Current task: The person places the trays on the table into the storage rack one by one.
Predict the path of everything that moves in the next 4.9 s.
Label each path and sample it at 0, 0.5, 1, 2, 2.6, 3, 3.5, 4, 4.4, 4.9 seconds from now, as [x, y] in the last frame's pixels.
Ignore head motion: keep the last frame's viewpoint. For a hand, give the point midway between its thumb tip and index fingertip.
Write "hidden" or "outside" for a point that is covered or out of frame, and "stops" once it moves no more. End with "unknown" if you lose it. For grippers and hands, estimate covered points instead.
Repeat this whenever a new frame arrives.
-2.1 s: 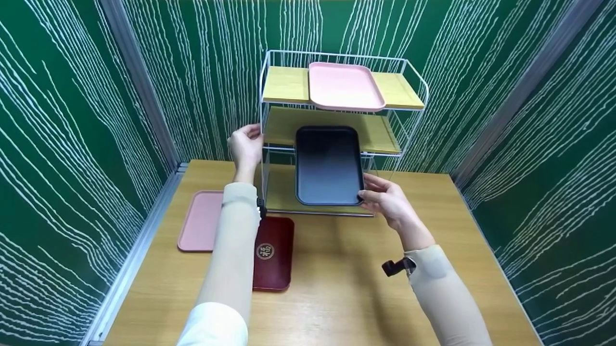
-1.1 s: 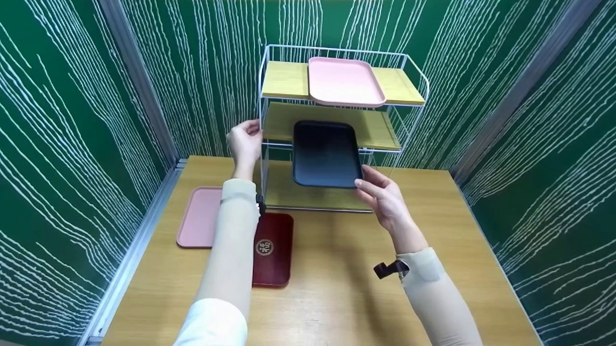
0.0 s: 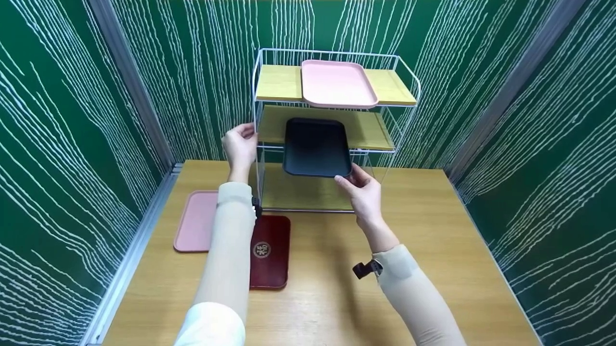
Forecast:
black rectangular tray: [317, 147] [315, 141] [314, 137] [312, 129] stops
right hand: [356, 169] [354, 162] [352, 156] [350, 147] [348, 144] [346, 146] [360, 141] [415, 137] [411, 139] [410, 139]

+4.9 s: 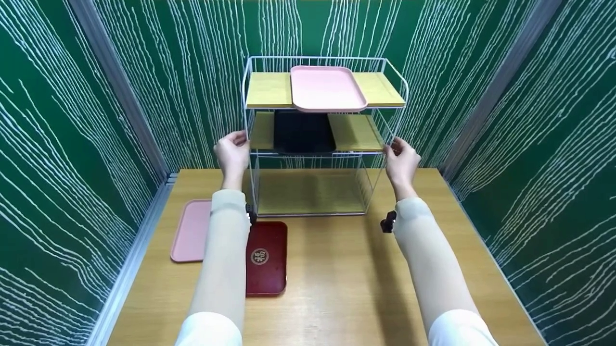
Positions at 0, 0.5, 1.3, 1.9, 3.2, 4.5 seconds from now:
left hand: [262, 134] [262, 134] [261, 138] [256, 185] [245, 264] [243, 267]

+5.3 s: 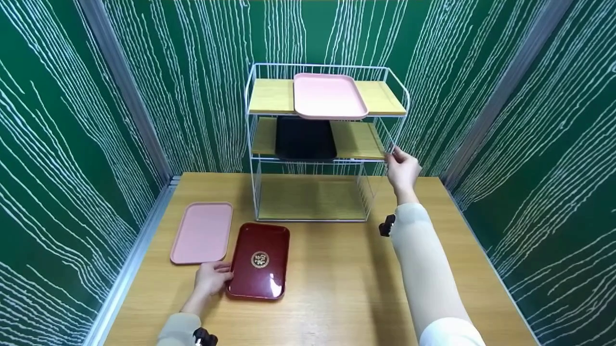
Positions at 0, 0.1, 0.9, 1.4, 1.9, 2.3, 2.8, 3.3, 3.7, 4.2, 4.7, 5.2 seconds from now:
dark red tray with gold emblem: [260, 260] [261, 260] [270, 253] [279, 244] [294, 236] [305, 227] [317, 224] [322, 221] [323, 220] [326, 219] [329, 217] [330, 215]
left hand: [244, 267] [244, 267] [254, 261] [265, 251] [281, 243] [294, 234] [307, 231] [313, 228] [315, 227] [316, 226] [320, 224] [323, 222]

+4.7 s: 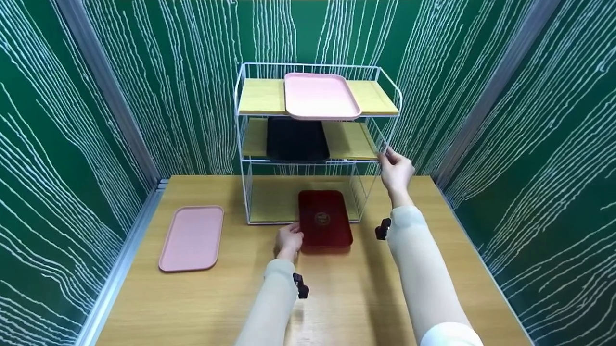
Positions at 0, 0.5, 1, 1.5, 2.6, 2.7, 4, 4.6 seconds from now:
dark red tray with gold emblem: [322, 219] [323, 216] [324, 216] [324, 215] [328, 207] stops
left hand: [313, 227] [316, 224] [320, 237] [320, 235] [329, 231] [329, 231] [317, 226] [281, 230]

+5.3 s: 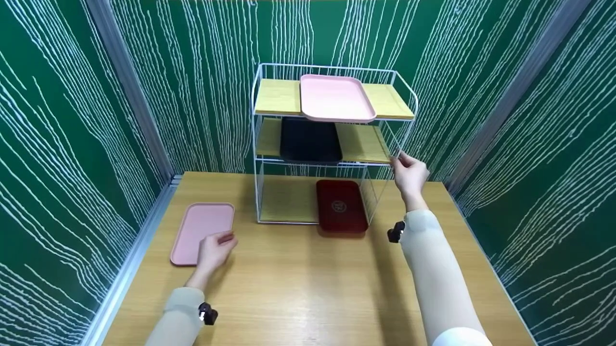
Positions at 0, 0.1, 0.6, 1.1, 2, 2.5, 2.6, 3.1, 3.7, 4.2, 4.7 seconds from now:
left hand: [247, 235] [242, 235] [208, 237] [187, 245] [186, 250] stops

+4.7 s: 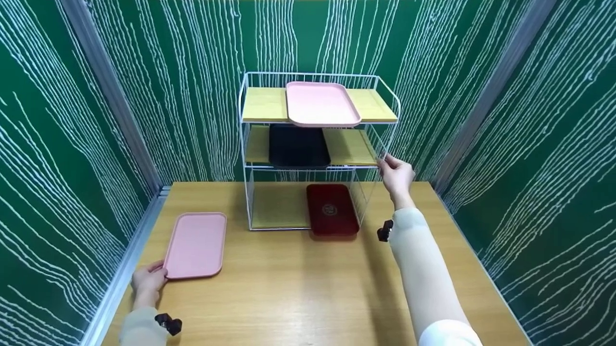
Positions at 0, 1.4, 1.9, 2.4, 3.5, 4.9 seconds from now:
pink rectangular tray: [195, 245] [211, 246] [220, 247] [233, 249] [258, 249] [275, 230]
left hand: [179, 263] [190, 267] [198, 266] [210, 264] [235, 260] [262, 247]

